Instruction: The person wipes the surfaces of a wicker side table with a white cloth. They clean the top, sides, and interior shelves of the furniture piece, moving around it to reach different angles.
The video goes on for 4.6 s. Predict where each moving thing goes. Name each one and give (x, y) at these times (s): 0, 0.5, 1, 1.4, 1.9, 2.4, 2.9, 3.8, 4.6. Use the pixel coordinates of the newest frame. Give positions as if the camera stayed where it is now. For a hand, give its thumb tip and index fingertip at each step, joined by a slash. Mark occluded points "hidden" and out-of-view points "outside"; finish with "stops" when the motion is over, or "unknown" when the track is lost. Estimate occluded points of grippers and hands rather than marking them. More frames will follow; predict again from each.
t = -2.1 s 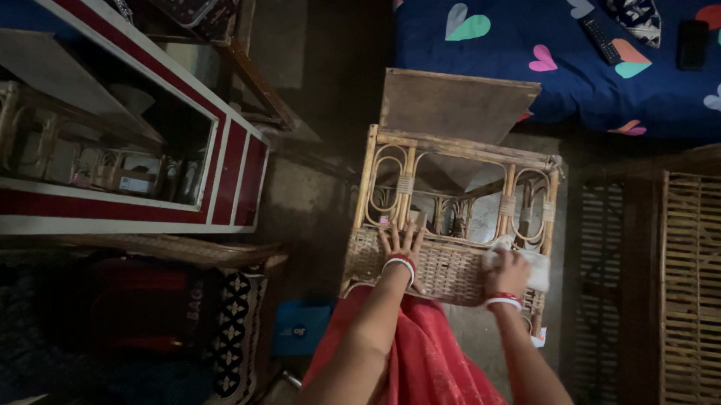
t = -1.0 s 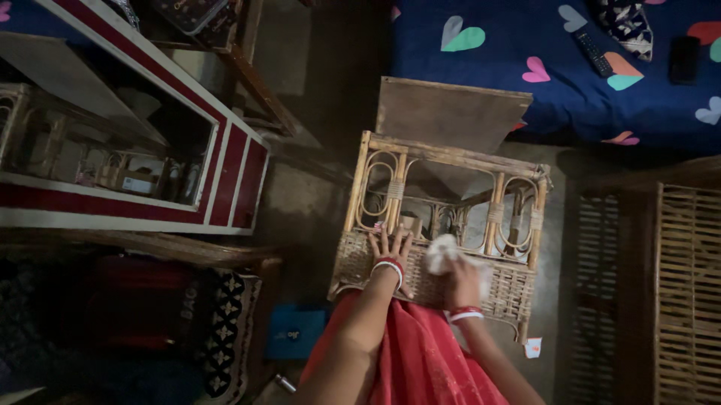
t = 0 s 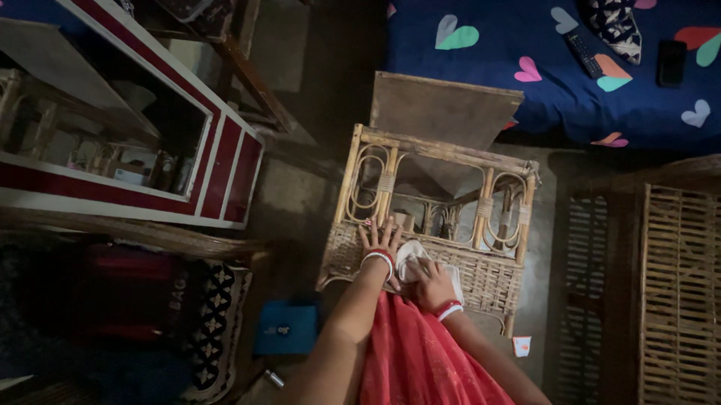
white cloth: (424, 268) (495, 268) (437, 263) (477, 263) (420, 255) (433, 256) (445, 254) (439, 253) (403, 248)
left hand: (397, 290)/(400, 224) (401, 290)/(402, 222) (398, 281)/(389, 223) (378, 272)/(366, 221) (373, 280)/(366, 222) stops
right hand: (419, 284)/(409, 262) (494, 293)/(487, 264) (430, 292)/(426, 261) (465, 284)/(466, 255) (422, 274)/(410, 252) (427, 272)/(424, 243) (451, 275)/(439, 249) (443, 276)/(434, 247) (413, 272)/(399, 245)

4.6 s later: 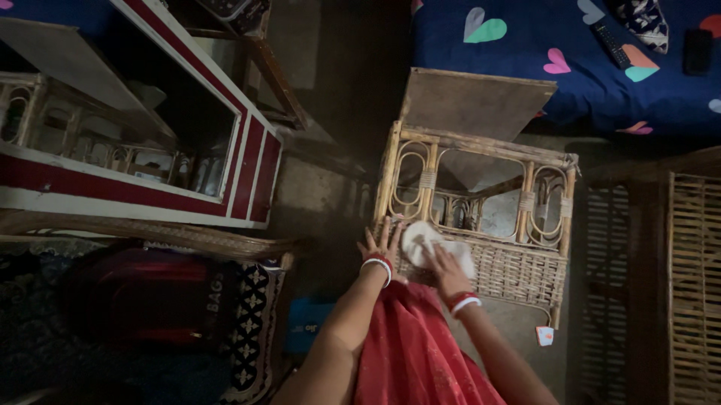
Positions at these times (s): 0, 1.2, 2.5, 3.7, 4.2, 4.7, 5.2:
white cloth: (434, 247) (480, 249) (498, 260) (500, 252) (486, 263) (488, 264) (490, 274)
wicker side table: (477, 217) (477, 217) (477, 217) (476, 222) (476, 241) (478, 246) (478, 254)
left hand: (406, 282)/(399, 223) (409, 281)/(402, 221) (407, 242)/(396, 221) (416, 259)/(398, 229) (414, 295)/(394, 256) (418, 302)/(395, 264) (420, 306)/(394, 275)
right hand: (445, 271)/(430, 245) (480, 273)/(476, 243) (469, 269)/(497, 248) (489, 267)/(498, 243) (489, 278)/(490, 259) (491, 277)/(495, 257) (491, 290)/(493, 269)

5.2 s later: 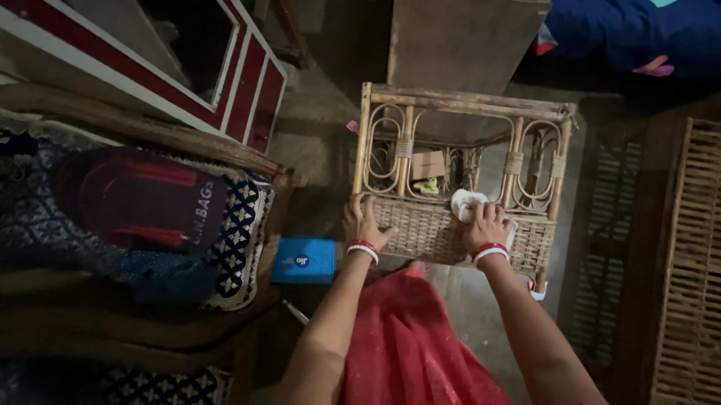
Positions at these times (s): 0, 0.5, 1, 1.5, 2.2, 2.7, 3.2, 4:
white cloth: (473, 209) (478, 218) (528, 227) (596, 235) (667, 194) (690, 198) (709, 215) (696, 192)
wicker side table: (460, 180) (463, 188) (495, 191) (525, 184) (553, 171) (560, 177) (563, 186) (539, 187)
left hand: (396, 232)/(372, 196) (380, 197)/(356, 191) (423, 194)/(405, 185) (517, 213)/(484, 186) (624, 199)/(587, 180) (553, 199)/(532, 182) (539, 226)/(522, 201) (542, 231)/(514, 212)
right hand: (473, 224)/(477, 204) (473, 236)/(479, 217) (521, 234)/(529, 215) (592, 251)/(597, 229) (671, 216)/(667, 192) (654, 198)/(679, 189) (675, 215)/(696, 204) (669, 200)/(680, 186)

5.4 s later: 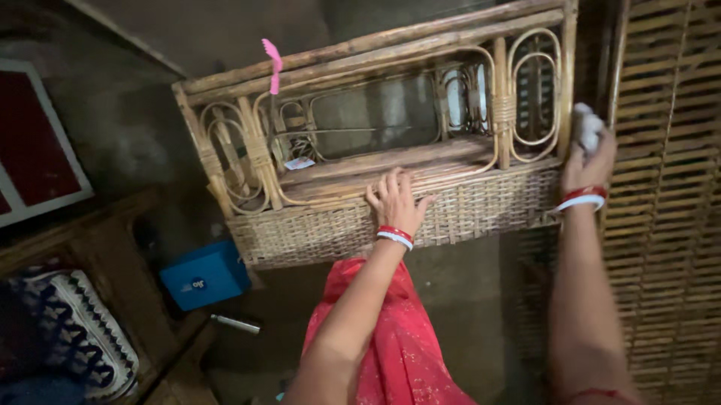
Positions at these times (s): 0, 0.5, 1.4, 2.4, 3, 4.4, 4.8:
white cloth: (587, 128) (483, 188) (559, 186) (484, 178) (413, 195) (326, 213) (297, 223)
wicker side table: (394, 141) (373, 143) stops
left hand: (435, 199)/(410, 173) (427, 203)/(425, 174) (432, 204)/(431, 173) (432, 198)/(429, 170) (380, 221)/(373, 188) (288, 222)/(266, 195) (299, 231)/(284, 198)
right hand: (579, 144)/(600, 126) (474, 217)/(480, 187) (527, 193)/(550, 170) (473, 212)/(466, 182) (405, 226)/(400, 196) (322, 238)/(316, 206) (285, 135)/(274, 115)

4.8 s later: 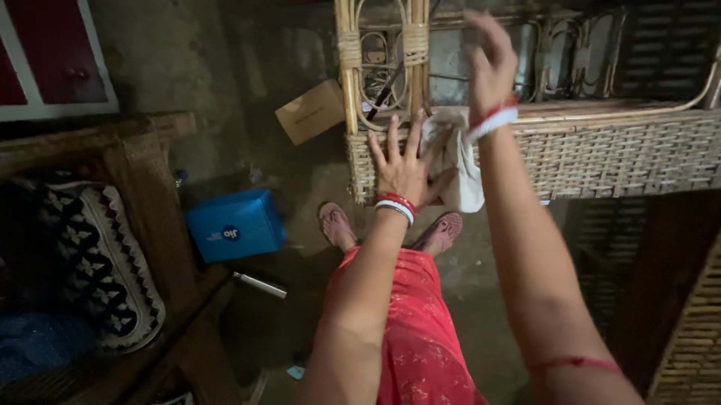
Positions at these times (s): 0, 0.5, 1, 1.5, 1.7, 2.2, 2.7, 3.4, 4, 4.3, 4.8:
white cloth: (456, 160) (458, 154) (456, 150) (461, 150) (458, 152) (455, 147) (442, 155) (375, 142) (359, 53) outside outside
pink back scratcher with metal rod: hidden (480, 28) outside (273, 59) (263, 64) stops
left hand: (454, 171)/(449, 127) (455, 167)/(444, 119) (454, 160)/(441, 115) (459, 161)/(447, 117) (455, 156)/(445, 113) (413, 163)/(412, 120) (335, 167)/(333, 144) (328, 151)/(324, 127) (333, 108)/(320, 83) (354, 54)/(320, 15) (347, 55)/(318, 16)
right hand: (472, 47)/(472, 16) outside outside (301, 92)/(285, 38) (350, 124)/(333, 97) (442, 177)/(444, 143) (421, 176)/(433, 147) (344, 127)/(346, 90) (374, 76)/(369, 42) outside outside

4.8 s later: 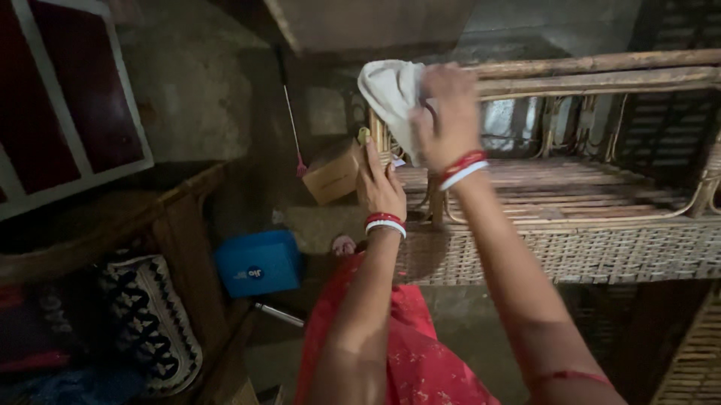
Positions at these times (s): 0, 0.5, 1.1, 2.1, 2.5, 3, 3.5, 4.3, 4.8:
white cloth: (397, 99) (427, 86) (471, 81) (441, 112) (375, 103) (396, 159) (424, 101) (445, 59) (427, 93)
left hand: (390, 168)/(366, 139) (386, 163)/(360, 136) (388, 160)/(365, 132) (387, 157)/(362, 130) (337, 171)/(329, 155) (357, 160)/(350, 137) (380, 129)/(365, 101) (377, 129)/(363, 103) (374, 130)/(360, 105)
right hand: (420, 111)/(424, 75) (416, 107)/(397, 87) (453, 109)/(440, 81) (432, 133)/(440, 108) (380, 141)/(365, 111) (416, 176)/(420, 156) (390, 115)/(391, 92) (446, 105)/(425, 58) (406, 115)/(398, 94)

